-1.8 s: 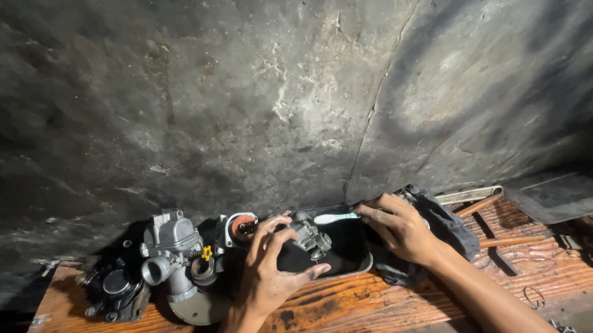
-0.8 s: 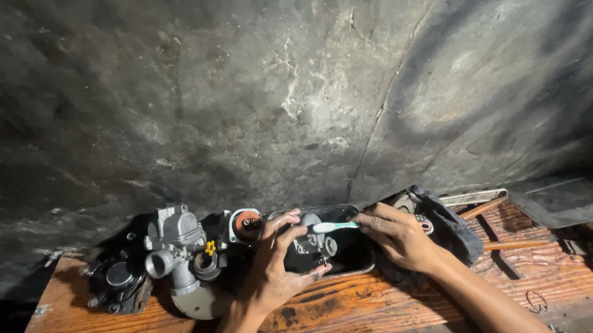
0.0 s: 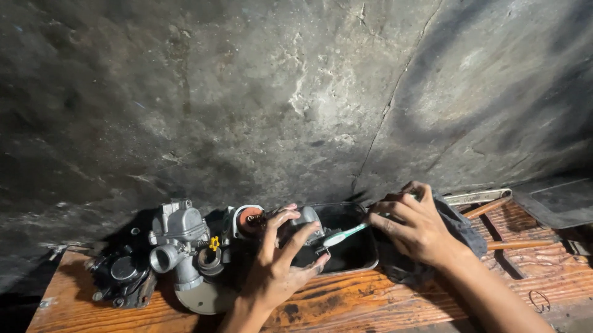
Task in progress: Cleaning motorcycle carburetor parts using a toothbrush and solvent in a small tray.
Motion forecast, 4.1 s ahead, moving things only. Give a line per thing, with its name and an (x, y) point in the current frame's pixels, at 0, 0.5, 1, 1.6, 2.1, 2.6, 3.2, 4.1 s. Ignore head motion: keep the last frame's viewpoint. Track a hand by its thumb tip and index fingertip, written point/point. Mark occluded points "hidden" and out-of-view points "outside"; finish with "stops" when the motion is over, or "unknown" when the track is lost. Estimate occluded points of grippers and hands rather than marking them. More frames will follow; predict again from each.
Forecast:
white and green toothbrush: (353, 230) (357, 226) (353, 229) (352, 229) (355, 223) (355, 232) (349, 238) (346, 244)
left hand: (325, 250)/(318, 224) (324, 250)/(303, 226) (324, 250)/(305, 228) (328, 254)/(305, 228) (329, 256)/(290, 222) (331, 258)/(291, 221) (334, 267)/(307, 219) (328, 260)/(297, 221)
right hand: (385, 222)/(369, 217) (386, 220)/(373, 213) (383, 222)/(369, 217) (381, 222)/(367, 217) (375, 219)/(368, 212) (377, 226)/(365, 222) (376, 226)/(359, 223) (369, 241)/(359, 232)

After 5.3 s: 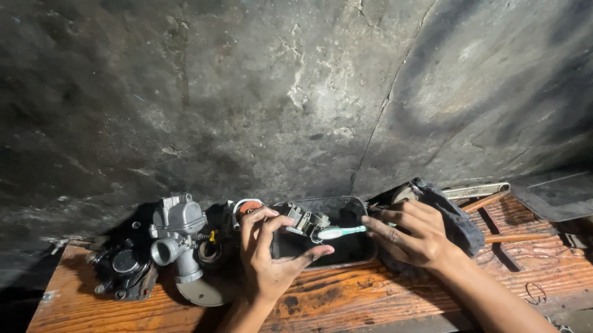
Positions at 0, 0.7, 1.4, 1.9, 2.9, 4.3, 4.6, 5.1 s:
white and green toothbrush: (350, 230) (350, 236) (351, 230) (350, 230) (354, 212) (355, 208) (356, 212) (350, 224)
small metal carburetor float bowl: (303, 222) (304, 220) (301, 219) (306, 220) (317, 226) (301, 224) (298, 221) (305, 222)
left hand: (330, 250)/(289, 223) (331, 252)/(292, 227) (327, 250)/(288, 229) (332, 253)/(294, 225) (323, 239)/(315, 212) (317, 233)/(289, 209) stops
right hand: (369, 230)/(365, 219) (369, 236)/(363, 223) (367, 231)/(365, 220) (367, 232)/(366, 219) (367, 219)/(366, 205) (377, 218)/(369, 202) (381, 217)/(370, 203) (374, 230)/(364, 214)

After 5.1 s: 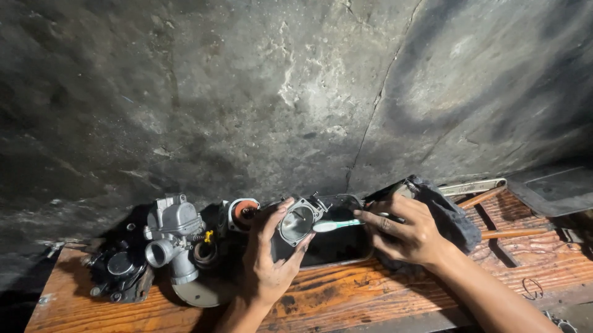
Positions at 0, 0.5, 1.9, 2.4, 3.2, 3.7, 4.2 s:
white and green toothbrush: (346, 223) (334, 228) (334, 224) (339, 218) (342, 222) (340, 219) (341, 226)
small metal carburetor float bowl: (299, 222) (311, 227) (304, 222) (307, 225) (310, 229) (309, 227) (296, 230)
left hand: (312, 235)/(284, 211) (321, 238)/(302, 216) (311, 231)/(289, 213) (312, 235)/(299, 213) (319, 239)/(299, 209) (316, 237)/(298, 211) (306, 232)/(288, 203)
right hand: (369, 229)/(360, 212) (368, 241)/(349, 227) (374, 234)/(357, 226) (375, 238)/(377, 236) (363, 233)/(372, 236) (371, 230)/(371, 230) (360, 231)/(359, 220)

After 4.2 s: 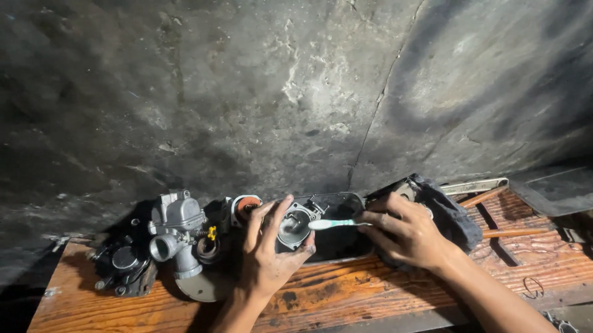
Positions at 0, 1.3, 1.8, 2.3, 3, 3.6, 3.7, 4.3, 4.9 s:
white and green toothbrush: (342, 223) (350, 218) (350, 228) (353, 209) (353, 208) (355, 211) (357, 215) (350, 224) (348, 227)
small metal carburetor float bowl: (297, 226) (305, 225) (309, 221) (311, 222) (318, 224) (319, 224) (320, 225) (315, 219) (319, 218)
left hand: (307, 228)/(290, 199) (311, 238)/(293, 229) (305, 232)/(312, 212) (298, 237)/(313, 230) (312, 237)/(303, 238) (312, 234)/(304, 233) (313, 237)/(308, 234) (310, 234)/(301, 233) (309, 235)/(302, 237)
right hand: (361, 228)/(360, 216) (366, 222)/(364, 213) (366, 228)/(364, 216) (375, 214)/(368, 203) (370, 213)/(369, 199) (375, 219)/(370, 204) (378, 220)/(374, 207) (372, 229)/(365, 216) (364, 228)/(363, 218)

